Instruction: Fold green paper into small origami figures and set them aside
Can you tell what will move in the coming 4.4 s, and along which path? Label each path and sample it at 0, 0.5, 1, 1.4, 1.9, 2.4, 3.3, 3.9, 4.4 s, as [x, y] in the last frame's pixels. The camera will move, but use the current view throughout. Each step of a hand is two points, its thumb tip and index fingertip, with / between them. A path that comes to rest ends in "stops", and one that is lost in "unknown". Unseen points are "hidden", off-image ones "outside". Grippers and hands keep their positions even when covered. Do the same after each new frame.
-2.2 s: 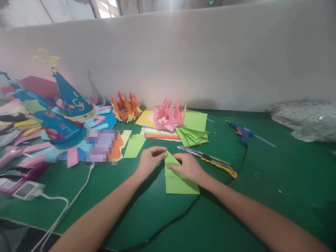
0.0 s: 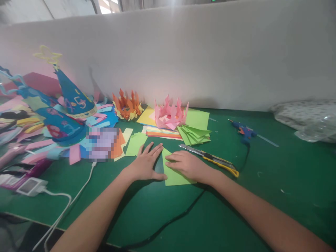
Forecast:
green origami paper sheet: [175, 172] [175, 172] [175, 172] [173, 172] [173, 171] [174, 171] [171, 167] [167, 162] [166, 156]
right hand: [172, 166]/[166, 166] [172, 166]/[165, 165] [172, 167]/[167, 167] [174, 163]/[170, 165] [181, 163]/[180, 168] [176, 161]/[175, 164] [178, 159]/[178, 162] [180, 158]/[178, 162] [177, 159]/[177, 142]

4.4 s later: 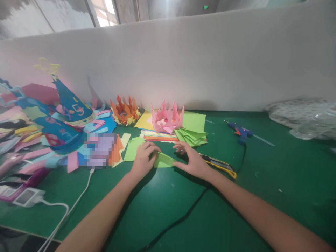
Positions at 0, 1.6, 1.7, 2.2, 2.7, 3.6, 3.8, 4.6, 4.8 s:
right hand: [175, 163]/[174, 146] [171, 162]/[172, 162] [171, 161]/[172, 162] [171, 161]/[169, 156] [173, 158]/[170, 153] [176, 160]/[169, 163] [176, 160]/[169, 163] [177, 163]/[170, 165] [179, 165]/[172, 167]

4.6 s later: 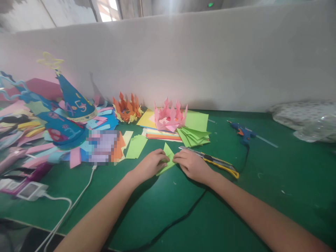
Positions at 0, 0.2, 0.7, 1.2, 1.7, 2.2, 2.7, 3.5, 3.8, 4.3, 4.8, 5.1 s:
yellow utility knife: [213, 160] [213, 160] [213, 160] [213, 160] [213, 160] [205, 159] [198, 159] [200, 156] [201, 156] [199, 157] [196, 159] [196, 161]
left hand: [166, 163]/[170, 163] [166, 163]/[171, 163] [167, 163]/[170, 162] [165, 161]/[170, 162] [167, 163]/[170, 162] [168, 167]/[168, 157] [166, 165]/[169, 163] [160, 158]/[169, 159] [160, 158]/[167, 158] [159, 158]/[165, 161] [159, 158]/[163, 164] [159, 158]/[163, 164]
right hand: [179, 162]/[171, 163] [181, 164]/[174, 165] [177, 168]/[171, 169] [164, 181]/[157, 178] [183, 162]/[177, 166] [199, 157]/[195, 155] [190, 157]/[185, 154] [193, 157]/[180, 158] [195, 157]/[182, 159] [190, 159]/[179, 160] [188, 161]/[176, 162] [187, 162]/[175, 163]

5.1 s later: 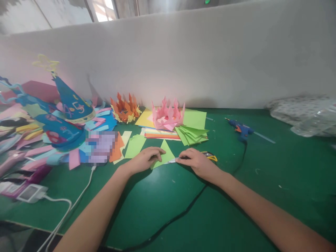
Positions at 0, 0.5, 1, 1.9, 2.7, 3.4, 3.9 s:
yellow utility knife: [194, 158] [189, 160] [187, 162] [185, 164] [194, 157] [220, 142] [220, 142]
green paper offcut strip: hidden hidden hidden hidden hidden [160, 155] [139, 142]
left hand: [157, 157]/[161, 163] [156, 156]/[163, 160] [156, 156]/[162, 160] [155, 157]/[161, 161] [161, 161]/[163, 159] [164, 163]/[166, 148] [138, 145]/[137, 136]
right hand: [185, 160]/[173, 161] [180, 162]/[170, 162] [179, 163]/[168, 164] [176, 165]/[166, 165] [192, 159]/[179, 159] [192, 150]/[183, 145] [177, 165]/[173, 162]

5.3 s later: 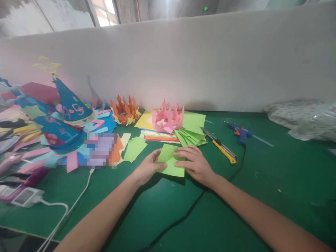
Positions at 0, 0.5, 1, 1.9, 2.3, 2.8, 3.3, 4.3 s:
green origami paper sheet: [171, 160] [170, 160] [173, 165] [169, 160] [169, 160] [170, 161] [176, 166] [176, 165]
left hand: [171, 164]/[169, 151] [169, 160]/[169, 154] [171, 163]/[172, 160] [170, 159]/[164, 162] [171, 159]/[167, 159] [173, 161]/[169, 159] [178, 167]/[173, 164] [175, 164]/[169, 160]
right hand: [182, 164]/[173, 165] [182, 160]/[179, 163] [181, 159]/[184, 163] [185, 152]/[187, 156] [185, 155]/[186, 159] [184, 158]/[187, 161] [178, 166]/[173, 160] [176, 161]/[175, 160]

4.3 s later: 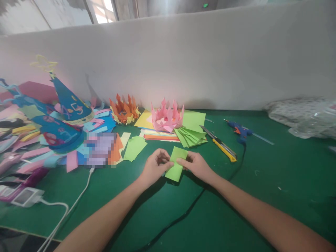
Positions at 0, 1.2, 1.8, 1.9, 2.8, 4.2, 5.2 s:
green origami paper sheet: [176, 164] [172, 164] [167, 160] [167, 160] [166, 161] [167, 161] [168, 158]
left hand: [175, 163]/[169, 159] [170, 163]/[174, 161] [163, 159]/[167, 158] [163, 160]/[167, 159] [162, 162]/[167, 159] [162, 165]/[169, 160] [167, 171]/[163, 164]
right hand: [176, 159]/[175, 159] [181, 153]/[180, 152] [177, 162]/[169, 160] [176, 162]/[169, 159] [174, 168]/[168, 164] [179, 157]/[174, 153] [175, 160]/[177, 156]

